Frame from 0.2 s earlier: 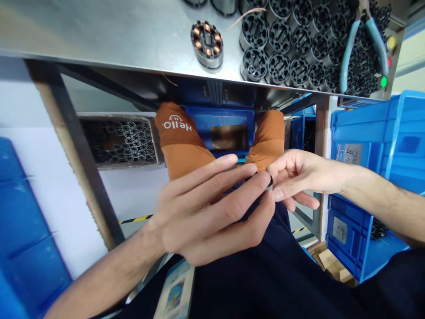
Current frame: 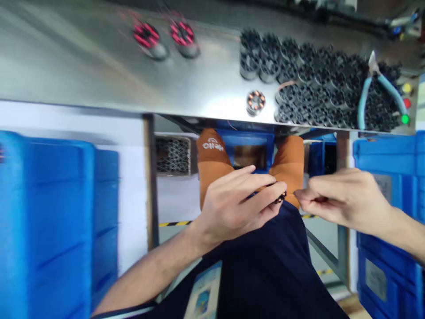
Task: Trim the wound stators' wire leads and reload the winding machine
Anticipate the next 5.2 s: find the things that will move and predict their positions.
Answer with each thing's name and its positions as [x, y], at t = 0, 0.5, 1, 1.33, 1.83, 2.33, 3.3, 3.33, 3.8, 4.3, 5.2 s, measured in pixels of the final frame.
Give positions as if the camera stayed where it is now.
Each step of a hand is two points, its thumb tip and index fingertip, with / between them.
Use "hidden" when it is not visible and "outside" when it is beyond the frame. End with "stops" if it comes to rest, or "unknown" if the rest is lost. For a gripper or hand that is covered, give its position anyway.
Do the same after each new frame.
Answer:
copper-wound stator: [279, 196] [208, 94] stops
red-wound stator: [150, 40] [150, 40] [131, 23] [296, 173] [301, 166] [306, 144] [289, 153] [287, 153] [282, 162] [282, 166] [282, 174]
left hand: [277, 196]/[282, 190] [213, 96]/[197, 76] [159, 47]/outside [282, 179]/[333, 129] [266, 173]/[280, 172] [299, 169]/[295, 144] unknown
right hand: [297, 200]/[311, 208] [266, 208]/[269, 211] [264, 215]/[261, 213] [297, 187]/[302, 142] [304, 170]/[302, 143] [302, 155]/[306, 148] [287, 158]/[298, 141] [285, 160]/[298, 143] [295, 165]/[299, 165] [281, 182]/[293, 155] [299, 166]/[299, 159]

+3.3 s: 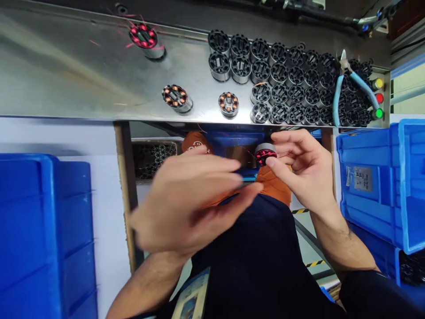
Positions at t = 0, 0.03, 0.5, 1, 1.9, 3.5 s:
red-wound stator: [266, 155] [263, 156] [257, 166] [258, 169] [260, 178] [258, 190]
right hand: [262, 161]/[274, 142] [259, 163]/[274, 145] [269, 168]/[276, 167] [259, 185]/[268, 158] [275, 169]/[276, 161] [265, 203]/[268, 207]

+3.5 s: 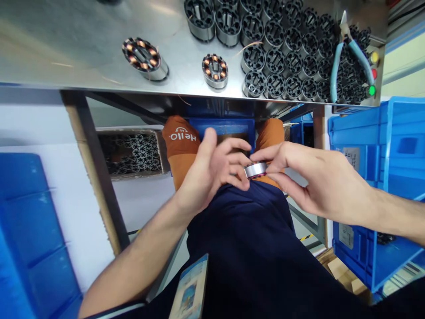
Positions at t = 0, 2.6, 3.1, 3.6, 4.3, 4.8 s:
red-wound stator: [256, 170] [272, 184] [259, 174] [229, 173] outside outside
right hand: [265, 182]/[268, 186] [293, 185]/[287, 193] [303, 172]/[293, 178] [277, 187]/[294, 186] [258, 204]/[251, 199] [270, 176]/[266, 164]

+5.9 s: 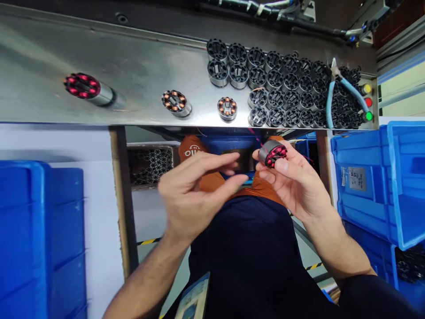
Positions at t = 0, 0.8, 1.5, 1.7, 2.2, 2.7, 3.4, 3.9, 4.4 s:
red-wound stator: [273, 154] [264, 159] [258, 177] [261, 179] [264, 185] [261, 186] [260, 191] [257, 192] [250, 199]
left hand: [244, 172]/[238, 153] [273, 190]/[264, 168] [270, 177]/[271, 156] [270, 179]/[277, 153] [273, 188]/[288, 153] [268, 183]/[278, 175] [265, 185]/[269, 184] [260, 187]/[263, 183] [246, 168]/[267, 191]
right hand: [269, 162]/[267, 148] [251, 178]/[275, 152] [277, 171]/[280, 176] [270, 192]/[274, 164] [270, 185]/[272, 178] [278, 185]/[269, 164] [270, 180]/[271, 179] [262, 185]/[264, 181] [264, 202]/[260, 205]

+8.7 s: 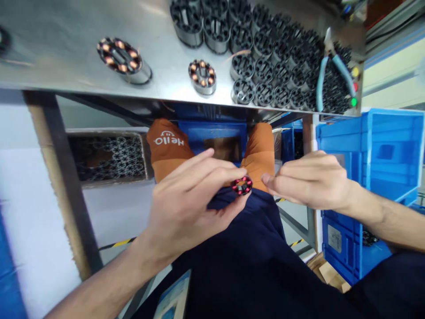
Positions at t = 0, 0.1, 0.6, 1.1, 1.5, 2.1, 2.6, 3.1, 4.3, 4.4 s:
red-wound stator: [242, 185] [237, 184] [204, 177] [180, 168] [192, 169] [195, 176] [193, 177] [230, 167] [233, 174] [234, 175]
blue-handled wire cutters: [331, 66] [331, 66] [327, 75] [341, 146] [230, 172] [228, 175] [219, 158] [246, 141] [264, 147] [266, 147]
left hand: [239, 185]/[244, 177] [236, 182]/[238, 171] [207, 179]/[215, 184] [193, 162]/[185, 170] [205, 161]/[197, 168] [208, 169]/[199, 174] [211, 175]/[195, 176] [137, 159]/[105, 148] [246, 181]/[245, 162] [247, 185]/[245, 163]
right hand: [265, 181]/[279, 192] [273, 173]/[284, 187] [332, 67]/[330, 69] [297, 179]/[302, 152] [239, 189]/[211, 160] [237, 190]/[210, 168] [219, 169]/[210, 172] [230, 181]/[236, 164] [236, 173]/[244, 172] [235, 174]/[246, 174]

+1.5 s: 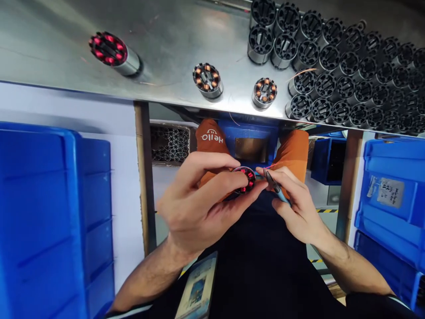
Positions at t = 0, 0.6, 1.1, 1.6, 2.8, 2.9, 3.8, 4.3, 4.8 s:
red-wound stator: [245, 179] [244, 185] [238, 182] [271, 179] [275, 187] [276, 188] [267, 175] [254, 164] [257, 169]
blue-handled wire cutters: [275, 186] [271, 188] [262, 168] [298, 160] [320, 172] [325, 174] [309, 179] [280, 185] [280, 188]
left hand: [256, 173]/[251, 180] [255, 179]/[250, 185] [252, 183]/[240, 181] [201, 161]/[183, 149] [287, 197]/[291, 179] [287, 201]/[291, 180] [273, 183]/[263, 183] [262, 175]/[253, 177] [266, 180]/[259, 182]
right hand: [274, 200]/[256, 170] [272, 201]/[253, 176] [258, 177]/[247, 177] [269, 193]/[277, 177] [278, 187]/[285, 187] [279, 189]/[287, 189] [264, 190]/[274, 179] [279, 193]/[266, 183] [281, 192]/[273, 194]

